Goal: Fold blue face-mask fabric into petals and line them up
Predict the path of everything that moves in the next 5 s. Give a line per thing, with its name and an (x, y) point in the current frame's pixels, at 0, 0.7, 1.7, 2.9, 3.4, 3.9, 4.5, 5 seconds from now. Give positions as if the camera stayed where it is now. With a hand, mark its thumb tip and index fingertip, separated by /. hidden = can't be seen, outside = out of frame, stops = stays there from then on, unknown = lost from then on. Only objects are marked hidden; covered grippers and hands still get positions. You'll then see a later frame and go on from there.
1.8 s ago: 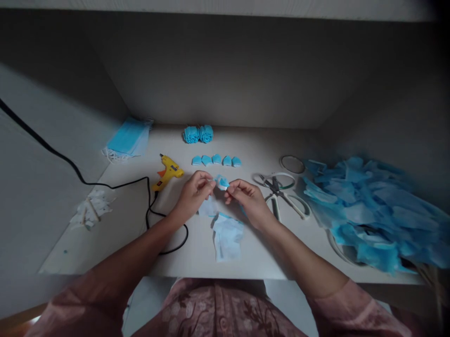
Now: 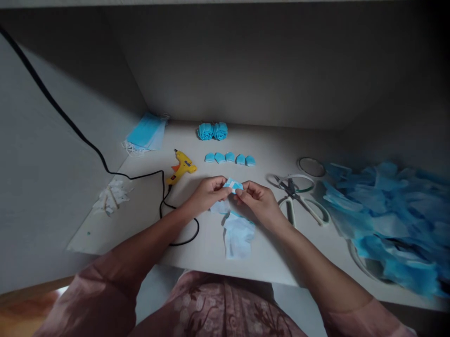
folded blue mask-fabric petal: (233, 186) (234, 185) (237, 177) (239, 182) (239, 182) (239, 182) (232, 183) (232, 184)
right hand: (235, 190)/(237, 196) (234, 192)/(237, 197) (244, 183)/(243, 187) (239, 191)/(236, 193) (239, 192)/(236, 194) (239, 189)/(238, 192) (243, 186)/(239, 194) (236, 192)/(238, 197)

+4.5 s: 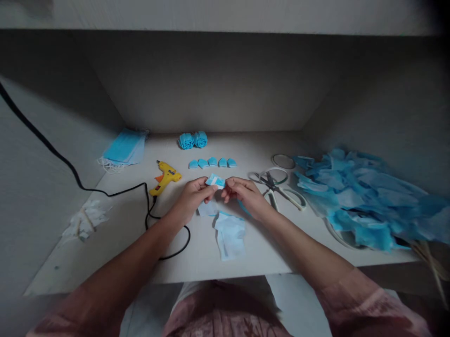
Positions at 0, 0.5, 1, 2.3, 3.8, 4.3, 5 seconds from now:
right hand: (226, 182)/(225, 191) (221, 189)/(224, 194) (221, 186)/(223, 192) (222, 191)/(221, 194) (223, 191)/(222, 194) (225, 185)/(226, 190) (220, 190)/(225, 195)

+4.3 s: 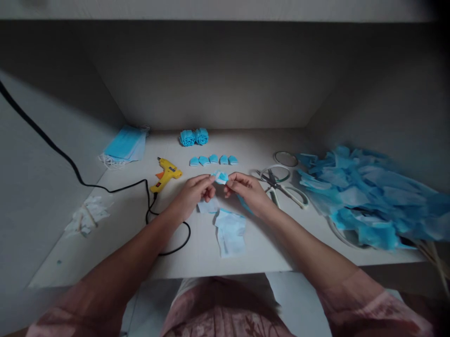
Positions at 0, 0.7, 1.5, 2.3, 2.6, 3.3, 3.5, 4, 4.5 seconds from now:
left hand: (216, 178)/(214, 188) (215, 181)/(208, 192) (214, 181)/(213, 183) (216, 187)/(218, 187) (216, 189)/(218, 189) (216, 188)/(219, 189) (215, 188)/(218, 189) (216, 179)/(215, 185) (220, 185)/(214, 190)

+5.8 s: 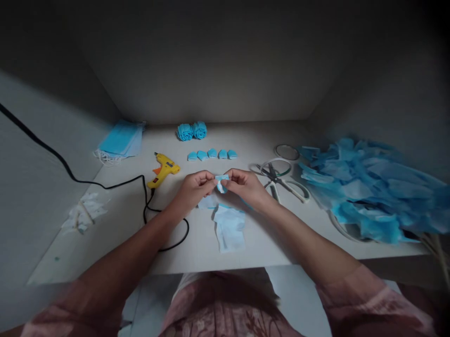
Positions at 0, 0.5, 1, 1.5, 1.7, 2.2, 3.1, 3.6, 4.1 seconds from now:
folded blue mask-fabric petal: (221, 182) (219, 181) (220, 179) (219, 181) (219, 182) (219, 182) (219, 184) (222, 174) (227, 169)
small white tape-backing strip: (219, 177) (218, 173) (220, 174) hidden hidden hidden hidden (205, 167) (99, 192)
left hand: (218, 181)/(213, 185) (214, 176)/(209, 183) (215, 179)/(214, 181) (216, 182)/(219, 182) (216, 183)/(218, 184) (217, 183)/(218, 184) (216, 182)/(217, 184) (199, 166)/(200, 168) (97, 196)/(96, 196)
right hand: (220, 181)/(226, 186) (225, 176)/(223, 180) (223, 178)/(224, 182) (223, 182)/(221, 185) (223, 183)/(219, 186) (223, 183)/(219, 186) (223, 183)/(221, 186) (228, 173)/(227, 178) (232, 167)/(231, 172)

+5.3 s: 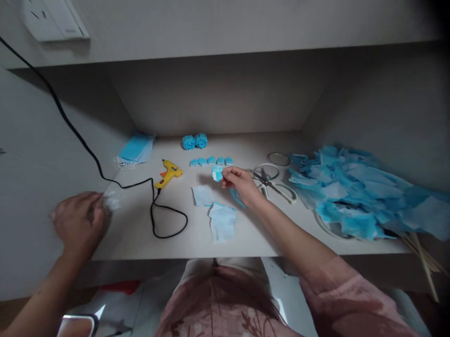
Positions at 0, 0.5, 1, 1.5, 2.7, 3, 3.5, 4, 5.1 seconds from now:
folded blue mask-fabric petal: (217, 174) (210, 182) (207, 172) (216, 165) (214, 174) (208, 172) (212, 176) stops
left hand: (104, 206)/(104, 197) (201, 187)/(204, 189) (206, 175)/(200, 183) (201, 168)/(201, 169) (209, 179)/(205, 186) (206, 176)/(202, 183) (211, 181)/(208, 185) stops
right hand: (222, 171)/(222, 175) (214, 179)/(214, 184) (215, 177)/(214, 182) (222, 173)/(223, 177) (215, 180)/(217, 185) (220, 176)/(219, 178) (214, 181)/(216, 186) stops

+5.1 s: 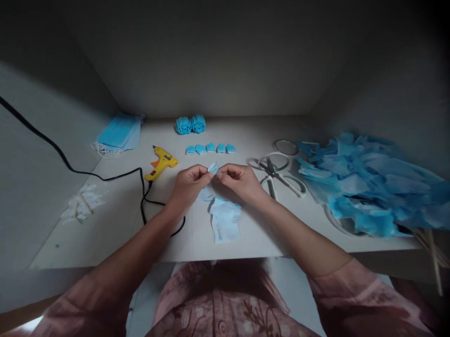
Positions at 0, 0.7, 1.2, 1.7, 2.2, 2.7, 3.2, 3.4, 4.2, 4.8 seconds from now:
folded blue mask-fabric petal: (212, 168) (213, 168) (213, 167) (208, 165) (219, 167) (229, 156) (218, 163) (226, 157) (222, 169) (228, 171)
left hand: (213, 174)/(208, 179) (213, 174)/(209, 179) (210, 173)/(207, 178) (205, 168)/(204, 173) (207, 169)/(207, 162) (188, 175)/(191, 175) (218, 176)/(221, 176) (201, 180)/(201, 182) (78, 201)/(84, 193) (210, 197)/(211, 197)
right hand: (217, 175)/(218, 180) (218, 176)/(214, 180) (221, 174)/(218, 179) (230, 161)/(221, 163) (222, 170)/(216, 159) (231, 161)/(227, 150) (221, 169)/(215, 157) (227, 160)/(222, 151) (225, 172)/(221, 165) (231, 175)/(225, 169)

